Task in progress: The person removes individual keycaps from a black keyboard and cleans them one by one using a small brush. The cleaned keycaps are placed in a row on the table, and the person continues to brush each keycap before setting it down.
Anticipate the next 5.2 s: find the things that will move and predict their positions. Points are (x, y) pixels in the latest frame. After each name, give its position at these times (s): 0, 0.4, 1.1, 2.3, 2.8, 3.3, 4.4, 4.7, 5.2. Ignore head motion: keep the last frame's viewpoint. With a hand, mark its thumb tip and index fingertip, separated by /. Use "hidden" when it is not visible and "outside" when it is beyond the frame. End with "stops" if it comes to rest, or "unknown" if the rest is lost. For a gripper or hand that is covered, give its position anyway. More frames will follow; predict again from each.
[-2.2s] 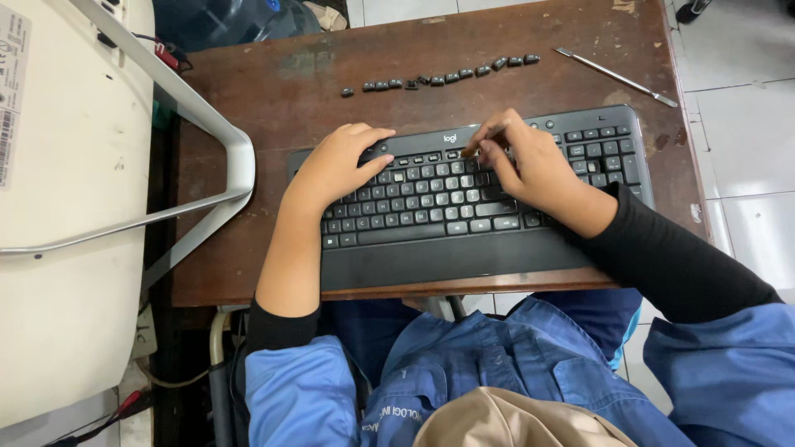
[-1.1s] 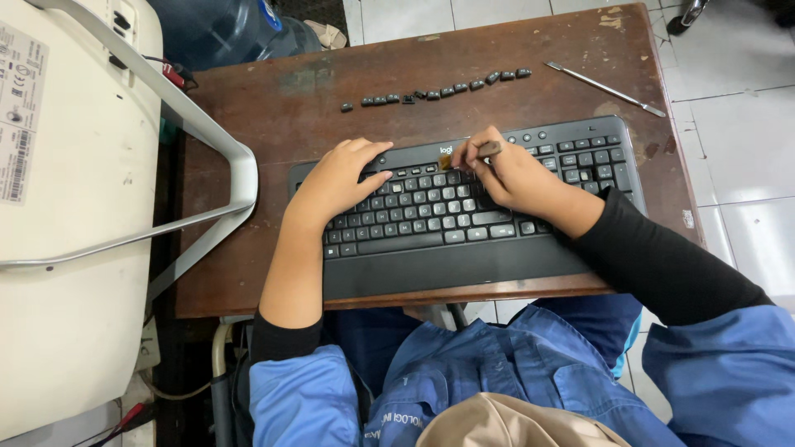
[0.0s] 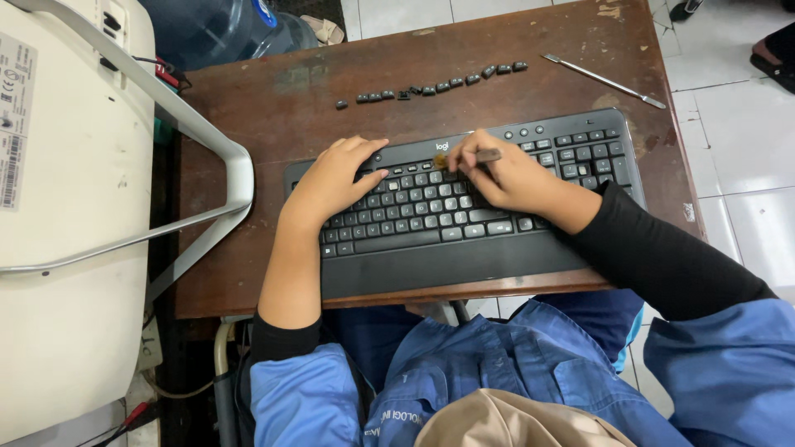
small wooden-handled brush: (471, 156) (464, 158) (493, 126) (482, 137) (499, 128) (491, 137) (514, 126) stops
right hand: (464, 168)/(469, 166) (462, 164)/(463, 164) (485, 129)/(496, 116) (477, 142)/(473, 138) (490, 139)/(488, 131) (483, 145)/(484, 144) (498, 132)/(502, 133) (500, 132)/(510, 124) (505, 133)/(513, 125)

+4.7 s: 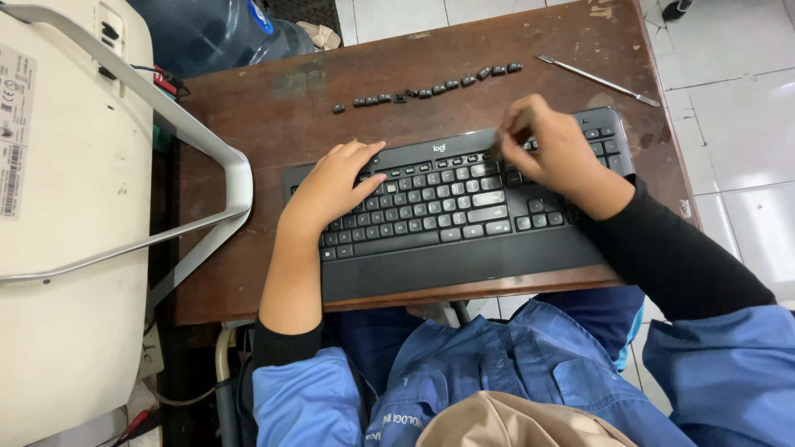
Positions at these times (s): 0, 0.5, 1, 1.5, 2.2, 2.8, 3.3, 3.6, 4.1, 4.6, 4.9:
small wooden-handled brush: (511, 132) (515, 132) (499, 136) (451, 151) (454, 143) (385, 150) (388, 134) (378, 154) (387, 137) (402, 111) (406, 106)
left hand: (380, 178)/(382, 146) (381, 178)/(384, 147) (382, 179)/(384, 147) (381, 181)/(383, 149) (373, 170)/(381, 149) (345, 162)/(341, 161) (346, 162)/(341, 163) (345, 163)/(340, 163) (349, 146)/(351, 127) (372, 148)/(373, 169) (374, 143)/(368, 162)
right hand: (497, 134)/(507, 127) (502, 135)/(510, 128) (496, 143)/(500, 135) (444, 155)/(450, 140) (452, 143)/(448, 135) (378, 153)/(382, 141) (369, 141)/(374, 134) (377, 157)/(373, 147) (376, 143)/(381, 116) (391, 121)/(400, 103) (395, 114)/(405, 94)

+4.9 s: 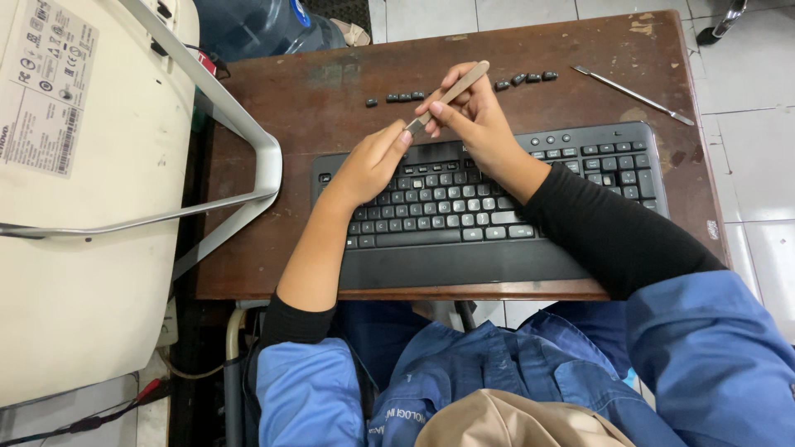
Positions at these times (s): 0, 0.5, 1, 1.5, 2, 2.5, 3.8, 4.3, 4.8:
small wooden-handled brush: (445, 99) (448, 100) (451, 95) (457, 101) (433, 136) (430, 137) (473, 130) stops
left hand: (408, 134)/(399, 153) (404, 132)/(397, 153) (401, 130)/(390, 153) (397, 136)/(394, 152) (391, 124)/(402, 127) (423, 142)/(423, 120) (421, 147)/(415, 151) stops
right hand: (433, 106)/(445, 87) (437, 103)/(451, 88) (445, 96)/(457, 82) (410, 143)/(394, 117) (424, 139)/(425, 133) (428, 140)/(425, 133) (442, 141)/(445, 141) stops

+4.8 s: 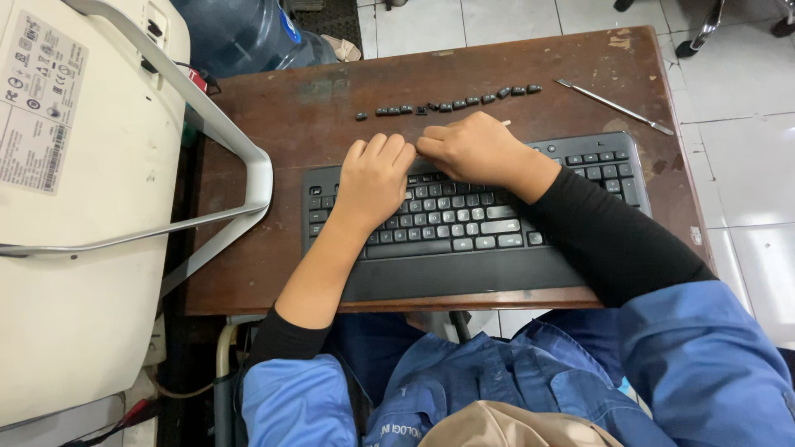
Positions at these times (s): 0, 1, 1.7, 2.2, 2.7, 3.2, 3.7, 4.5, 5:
small wooden-handled brush: (462, 143) (431, 105) (510, 58) (418, 155) (413, 160) (433, 144) (427, 153) (435, 152) (395, 173)
left hand: (405, 163)/(402, 163) (382, 135)/(387, 145) (377, 135)/(383, 133) (392, 171)/(400, 156) (391, 173)/(400, 158) (378, 165)/(399, 159) (380, 166)/(399, 158) (380, 164)/(399, 158) (368, 171)/(373, 162)
right hand: (432, 154)/(435, 152) (450, 97)/(438, 92) (549, 28)/(526, 44) (414, 146)/(412, 155) (409, 153)/(419, 164) (432, 126)/(436, 145) (421, 143)/(432, 155) (425, 148)/(440, 159) (393, 160)/(392, 175)

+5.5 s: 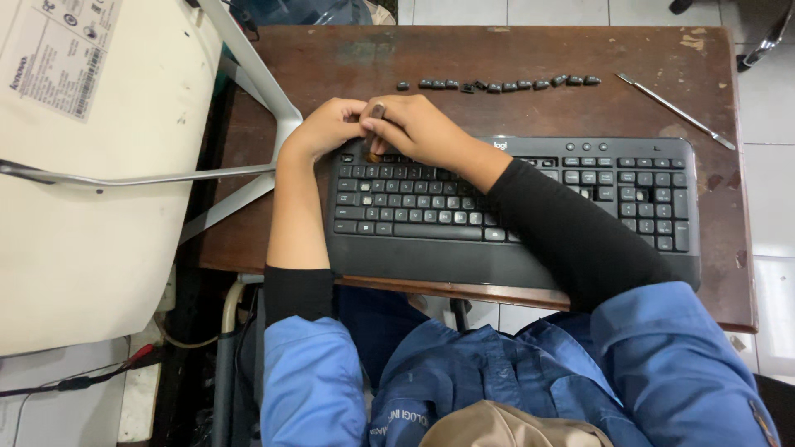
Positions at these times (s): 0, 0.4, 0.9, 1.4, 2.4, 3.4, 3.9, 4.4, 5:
small wooden-handled brush: (375, 133) (377, 139) (366, 144) (354, 143) (648, 33) (647, 81) (635, 62) (635, 121) (670, 86)
black keycap: (593, 79) (593, 79) (593, 79) (593, 79) (593, 79) (602, 91) (596, 96) (586, 104) (577, 86)
left hand: (386, 136)/(391, 132) (382, 128)/(390, 120) (374, 111)/(391, 113) (375, 110)/(387, 110) (379, 110)/(396, 109) (551, 99)/(562, 81) (554, 111)/(567, 74) (592, 117)/(599, 92) (574, 101)/(581, 76)
right hand: (364, 120)/(374, 134) (370, 133)/(382, 139) (363, 139)/(360, 147) (350, 134)/(355, 144) (646, 43)/(653, 35) (615, 70)/(629, 72) (609, 63)/(622, 53) (580, 107)/(594, 102) (703, 49)/(648, 63)

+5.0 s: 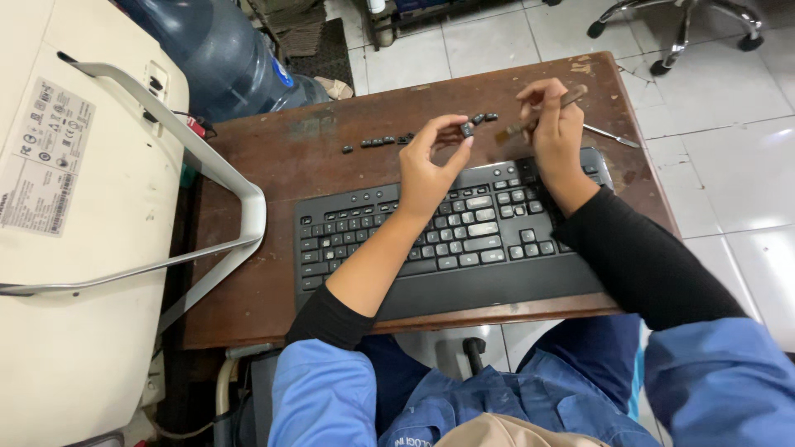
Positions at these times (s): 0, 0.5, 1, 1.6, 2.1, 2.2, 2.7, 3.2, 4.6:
small wooden-handled brush: (543, 114) (499, 139) (505, 140) (517, 138) (513, 136) (519, 129) (522, 137) (525, 134) (509, 132)
black keycap: (467, 129) (449, 128) (461, 131) (464, 129) (462, 131) (464, 131) (466, 135) stops
left hand: (468, 140)/(467, 121) (452, 135)/(450, 111) (468, 140)/(467, 119) (468, 139)/(462, 117) (462, 141)/(460, 118) (466, 140)/(462, 119) stops
right hand: (554, 84)/(523, 100) (482, 139)/(492, 133) (492, 132)/(498, 135) (498, 132)/(507, 134) (499, 128)/(506, 129) (509, 121)/(516, 124) (506, 130)/(515, 129) (507, 126)/(515, 126) (496, 127)/(500, 125)

